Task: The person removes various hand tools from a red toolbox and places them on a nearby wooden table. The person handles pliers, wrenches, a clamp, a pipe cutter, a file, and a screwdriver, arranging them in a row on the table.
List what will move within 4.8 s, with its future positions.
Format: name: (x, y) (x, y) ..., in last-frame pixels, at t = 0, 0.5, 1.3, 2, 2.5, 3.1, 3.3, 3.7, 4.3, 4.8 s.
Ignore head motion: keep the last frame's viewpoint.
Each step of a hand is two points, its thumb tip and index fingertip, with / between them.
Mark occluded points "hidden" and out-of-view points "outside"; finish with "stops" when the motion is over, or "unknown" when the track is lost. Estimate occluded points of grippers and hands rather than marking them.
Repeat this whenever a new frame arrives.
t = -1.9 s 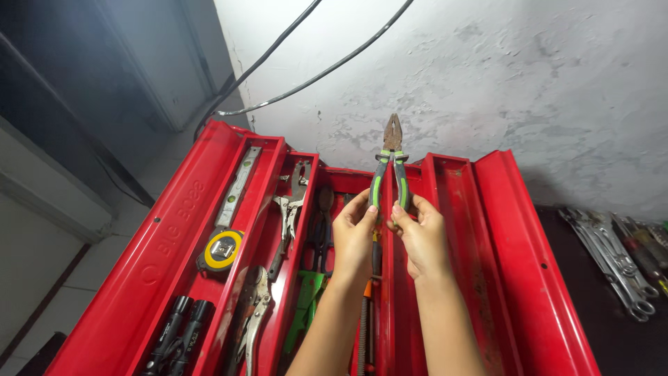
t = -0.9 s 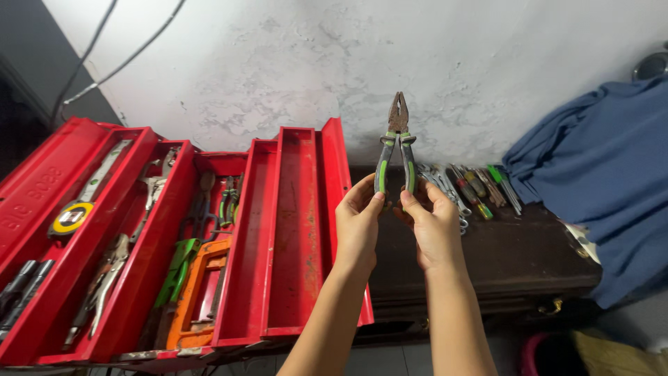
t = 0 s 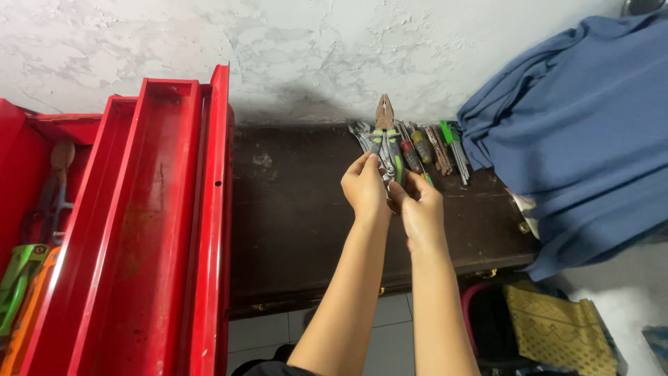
green-gray combination pliers: (386, 141) (355, 135) (339, 145) (341, 139) (341, 159) (341, 159) (341, 159) (341, 159) hidden hidden
left hand: (374, 155)/(375, 151) (346, 149)/(346, 145) (337, 157)/(332, 151) (339, 153)/(333, 147) (332, 113)/(325, 107) (124, 200)/(115, 176) outside outside outside outside
right hand: (391, 183)/(392, 170) (366, 163)/(364, 157) (349, 165)/(350, 160) (351, 158)/(356, 153) (348, 117)/(350, 109) (178, 151)/(161, 138) outside outside outside outside

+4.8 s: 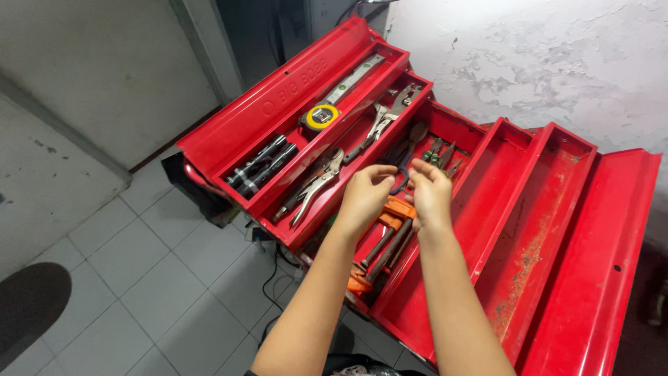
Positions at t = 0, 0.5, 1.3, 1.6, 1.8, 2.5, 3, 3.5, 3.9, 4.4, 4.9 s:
green-gray long-nose pliers: (445, 159) (445, 159) (445, 159) (442, 153) (442, 153) (442, 156) (449, 149) (452, 142) (460, 138) (497, 131) (628, 229)
left hand: (391, 180)/(393, 172) (419, 168)/(420, 165) (420, 139)/(426, 155) (418, 135)/(428, 153) (419, 136)/(429, 151) (430, 152)/(440, 153) (433, 147)/(441, 146) (428, 132)/(435, 139) (433, 133)/(444, 136) (472, 132)/(484, 137) (610, 245)/(621, 252)
right hand: (412, 169)/(411, 161) (429, 175)/(431, 169) (425, 150)/(437, 157) (428, 152)/(442, 157) (429, 151)/(443, 157) (439, 151)/(444, 155) (438, 140)/(441, 146) (438, 134)/(446, 138) (450, 135)/(454, 138) (492, 138)/(492, 142) (666, 282)/(653, 279)

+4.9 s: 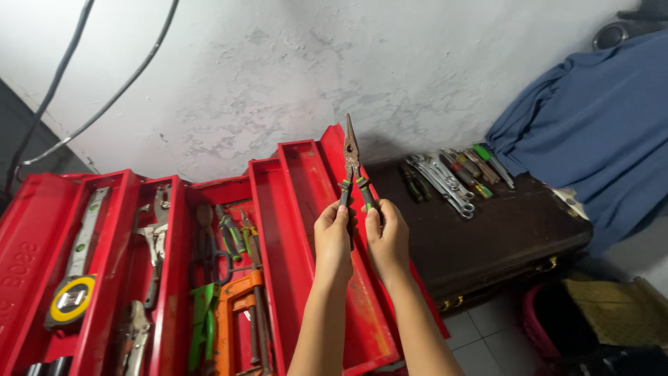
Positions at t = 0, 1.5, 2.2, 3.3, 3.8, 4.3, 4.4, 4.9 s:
green-gray long-nose pliers: (354, 179) (488, 135) (435, 157) (423, 162) (429, 156) (429, 176) stops
left hand: (343, 206)/(352, 203) (480, 150)/(478, 153) (437, 165)/(432, 165) (427, 165)/(422, 165) (431, 159)/(423, 159) (451, 121)/(440, 121) (455, 114)/(443, 114) (443, 171)/(424, 163)
right hand: (372, 208)/(370, 209) (510, 151)/(510, 145) (453, 164)/(451, 161) (437, 172)/(440, 169) (442, 156)/(443, 153) (454, 116)/(446, 115) (455, 108)/(446, 106) (442, 152)/(429, 149)

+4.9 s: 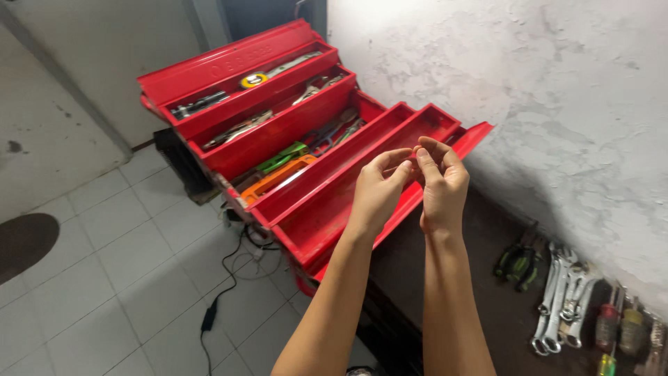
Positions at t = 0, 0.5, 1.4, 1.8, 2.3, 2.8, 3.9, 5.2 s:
green-gray diagonal cutting pliers: hidden hidden hidden (340, 122) (340, 122) (347, 118) (351, 98) (413, 116)
left hand: (408, 162)/(411, 150) (199, 175)/(209, 164) (197, 62)/(206, 60) (261, 70)/(268, 70) (322, 112)/(325, 115) (328, 129)/(332, 131) (330, 103)/(337, 108) (363, 129)/(378, 131)
right hand: (423, 148)/(421, 141) (227, 170)/(228, 158) (228, 62)/(232, 60) (299, 77)/(300, 78) (326, 104)/(328, 106) (333, 122)/(343, 120) (339, 104)/(345, 111) (373, 150)/(376, 161)

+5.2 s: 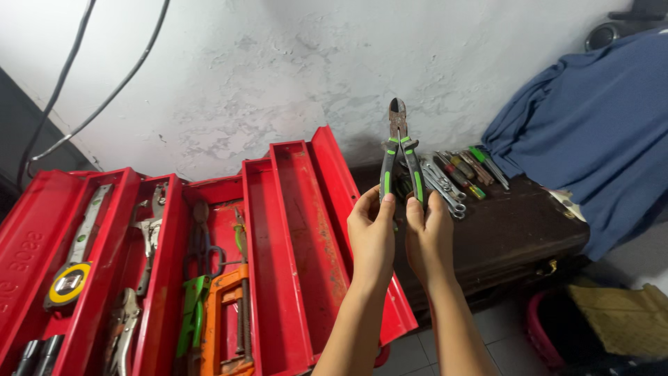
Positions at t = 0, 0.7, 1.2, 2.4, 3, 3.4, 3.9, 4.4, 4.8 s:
green-gray diagonal cutting pliers: (400, 149) (579, 156) (563, 120) (422, 151) (415, 164) (418, 162) (423, 176) stops
left hand: (389, 194)/(389, 185) (578, 201)/(576, 197) (559, 141)/(560, 146) (433, 151)/(427, 157) (426, 156)/(420, 160) (429, 152)/(421, 156) (428, 144)/(418, 151) (440, 100)/(427, 105) (444, 138)/(423, 138)
right hand: (413, 200)/(412, 207) (615, 213)/(602, 214) (589, 151)/(578, 154) (444, 158)/(446, 156) (433, 166)/(434, 168) (435, 159)/(434, 159) (439, 149)/(438, 147) (453, 90)/(441, 91) (459, 119)/(441, 121)

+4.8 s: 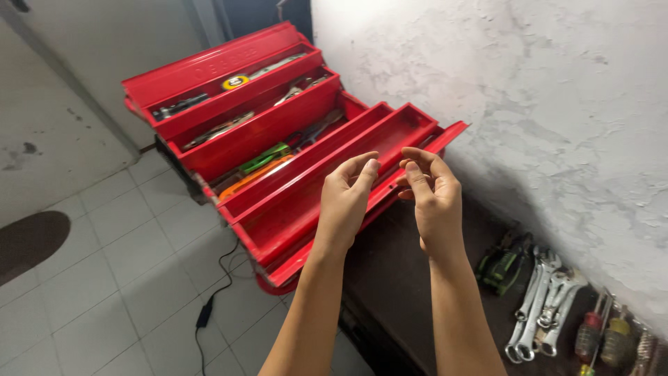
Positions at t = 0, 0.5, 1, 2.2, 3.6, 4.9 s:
yellow-green needle-nose pliers: hidden hidden hidden (257, 89) (331, 118) (328, 80)
left hand: (373, 162)/(377, 153) (124, 209)/(146, 198) (32, 182)/(57, 174) (250, 83)/(260, 88) (326, 134)/(330, 136) (318, 94)/(325, 91)
right hand: (411, 163)/(404, 152) (168, 206)/(167, 194) (91, 163)/(92, 153) (261, 84)/(265, 88) (320, 116)/(325, 120) (315, 91)/(324, 90)

